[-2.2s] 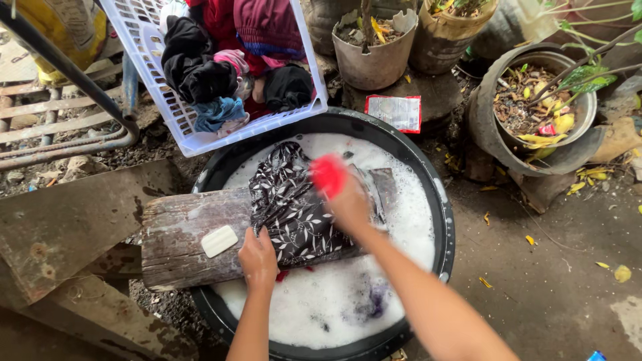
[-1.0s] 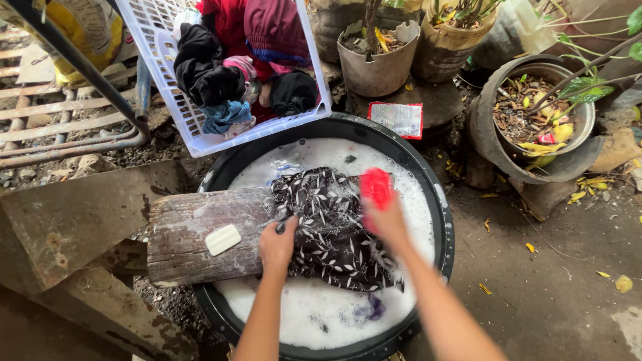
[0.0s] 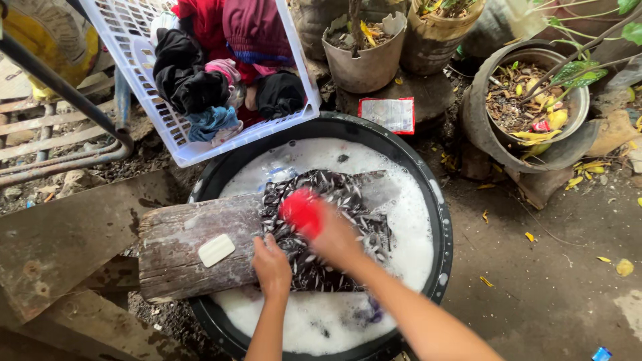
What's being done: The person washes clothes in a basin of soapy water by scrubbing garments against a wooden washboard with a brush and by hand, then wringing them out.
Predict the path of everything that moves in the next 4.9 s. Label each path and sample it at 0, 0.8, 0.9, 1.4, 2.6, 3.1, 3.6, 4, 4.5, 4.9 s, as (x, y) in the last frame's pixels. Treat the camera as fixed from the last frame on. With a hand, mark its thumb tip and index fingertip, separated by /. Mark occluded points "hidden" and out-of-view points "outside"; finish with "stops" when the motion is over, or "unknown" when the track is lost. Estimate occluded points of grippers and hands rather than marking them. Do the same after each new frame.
red scrub brush: (303, 213) (337, 171) (288, 208) (354, 178) (292, 229) (407, 207) stops
black leaf-print garment: (323, 233) (317, 235) (326, 237) (325, 231) (327, 240) (339, 251) (354, 296) (354, 288) (355, 277) (355, 266)
left hand: (268, 237)/(267, 245) (270, 238)/(270, 248) (269, 238)/(269, 248) (270, 232)/(265, 228) (262, 236)/(266, 243) (317, 218)/(313, 214) (343, 311)/(336, 292) (337, 315)/(330, 310) (333, 315)/(334, 306) (308, 258)/(297, 222)
right hand: (312, 229)/(320, 206) (320, 182)/(332, 178) (296, 212)/(306, 194) (348, 187)/(360, 180) (301, 236)/(304, 216) (347, 227)/(353, 178) (363, 284)/(364, 281) (361, 292)/(363, 287) (374, 277)/(368, 261) (362, 218)/(358, 213)

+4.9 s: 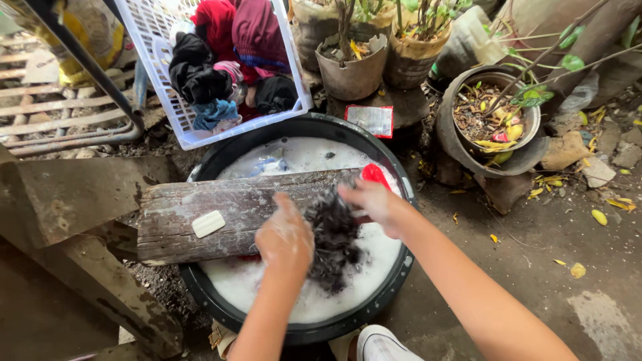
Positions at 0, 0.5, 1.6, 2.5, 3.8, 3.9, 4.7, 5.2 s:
black leaf-print garment: (332, 236) (318, 194) (328, 219) (312, 219) (316, 246) (313, 222) (321, 184) (300, 202)
left hand: (294, 228)/(286, 197) (274, 201)/(287, 198) (325, 263)/(319, 250) (302, 203)/(311, 208) (308, 271)/(303, 225) (312, 260)/(308, 225) (343, 194)/(328, 157) (276, 181)/(293, 183)
right hand: (340, 193)/(338, 191) (342, 185)/(341, 154) (329, 178)/(323, 173) (302, 178)/(304, 192) (323, 224)/(329, 222) (330, 203)/(330, 203) (330, 144)/(311, 149) (288, 192)/(296, 189)

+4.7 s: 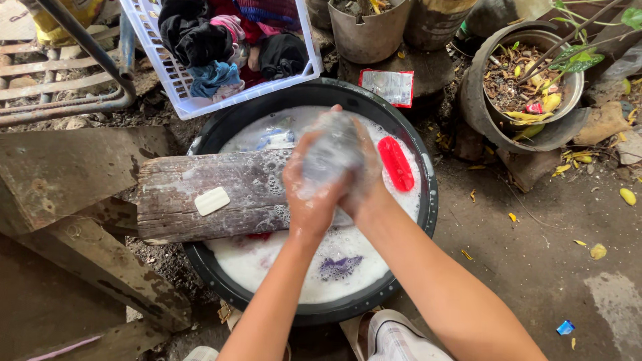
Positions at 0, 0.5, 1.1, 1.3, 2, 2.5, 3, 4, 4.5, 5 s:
black leaf-print garment: (331, 160) (306, 179) (297, 167) (286, 122) (246, 41) stops
maroon garment: hidden hidden hidden hidden hidden hidden (357, 233) (341, 201) (327, 161) (304, 173)
left hand: (362, 176)/(345, 131) (280, 157)/(300, 159) (261, 145)/(263, 148) (256, 106)/(238, 110) (312, 256)/(306, 236) (305, 272)/(303, 263) (295, 255)/(299, 244) (330, 237)/(329, 213) (267, 166)/(259, 148) (219, 159)/(215, 152)
right hand: (345, 114)/(322, 121) (295, 171)/(305, 168) (302, 159)/(327, 147) (291, 109)/(306, 98) (331, 243)/(343, 243) (334, 267)/(326, 259) (371, 231)/(363, 222) (350, 197)/(350, 177) (416, 111)/(421, 103) (427, 108)/(427, 101)

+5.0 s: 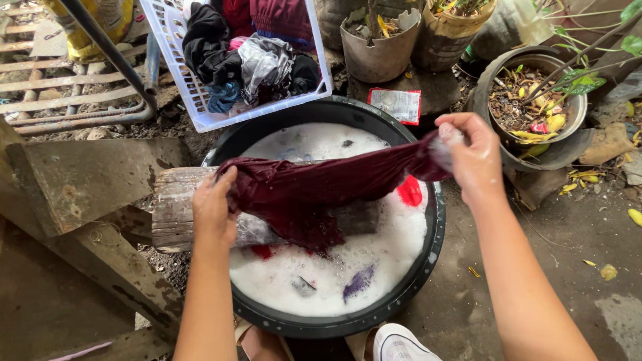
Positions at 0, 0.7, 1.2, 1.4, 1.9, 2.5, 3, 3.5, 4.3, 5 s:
white soap bar: (224, 212) (224, 212) (224, 212) (224, 212) (224, 212) (213, 217) (276, 189) hidden hidden (327, 202)
maroon garment: (316, 191) (319, 180) (296, 198) (311, 138) (314, 210) (326, 206) (324, 206) (325, 180) (320, 185) (298, 197)
left hand: (237, 175)/(233, 169) (286, 173)/(277, 154) (276, 173)/(282, 154) (266, 124)/(291, 110) (292, 205)/(304, 201) (261, 226)/(277, 218) (268, 206)/(285, 194) (338, 173)/(348, 164) (325, 174)/(340, 168) (312, 197)/(316, 194)
right hand: (436, 131)/(435, 125) (350, 166)/(347, 161) (308, 263)/(314, 266) (335, 271)/(328, 267) (348, 245)/(336, 249) (231, 225)/(218, 208) (274, 200)/(285, 177) (359, 168)/(336, 158) (339, 165)/(329, 146) (318, 203)/(330, 190)

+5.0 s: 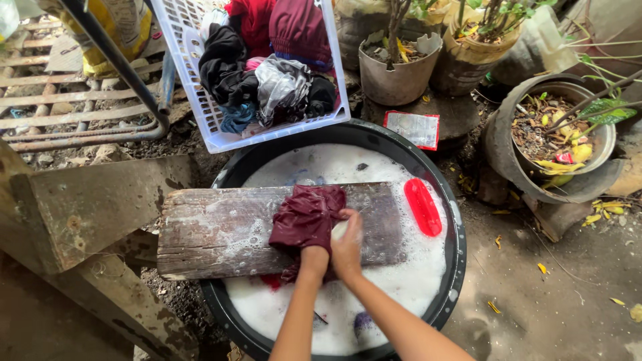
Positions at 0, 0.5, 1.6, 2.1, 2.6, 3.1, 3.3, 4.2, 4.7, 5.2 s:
white soap bar: (340, 230) hidden hidden (238, 241) stops
maroon garment: (306, 219) (303, 226) (326, 198) (319, 192) (328, 204) (325, 211) (328, 201) (342, 224) (361, 213) (343, 173)
left hand: (321, 219)/(325, 214) (300, 224)/(305, 224) (306, 145)/(328, 131) (300, 134)/(317, 137) (298, 135)/(318, 135) (323, 219)/(312, 203) (287, 146)/(300, 149) (327, 168)/(338, 177) (355, 198)/(359, 186) (302, 138)/(323, 139)
right hand: (327, 227)/(341, 212) (320, 219)/(319, 207) (338, 167)/(328, 167) (314, 118)/(303, 128) (321, 140)/(324, 120) (346, 161)/(336, 155) (354, 196)/(349, 177) (338, 122)/(339, 147) (334, 154)/(340, 159) (354, 113)/(347, 112)

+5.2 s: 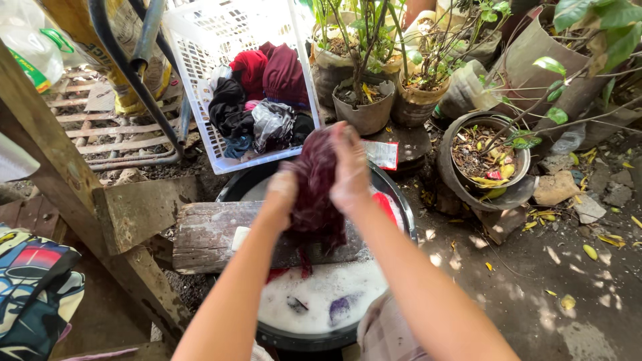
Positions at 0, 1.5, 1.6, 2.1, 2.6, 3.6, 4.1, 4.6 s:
maroon garment: (317, 186) (294, 205) (298, 201) (308, 202) (323, 173) (308, 230) (328, 195) (310, 193)
left hand: (289, 162)/(305, 163) (273, 161)/(285, 165) (287, 162)/(299, 161) (299, 148)/(306, 163) (323, 236)/(310, 219) (299, 163)/(312, 166) (310, 236)/(305, 230) (280, 153)/(290, 158)
right hand: (319, 145)/(317, 144) (277, 172)/(277, 164) (273, 174)/(272, 162) (304, 190)/(297, 171) (354, 124)/(341, 122) (302, 143)/(300, 173) (376, 107)/(366, 135) (312, 177)/(306, 172)

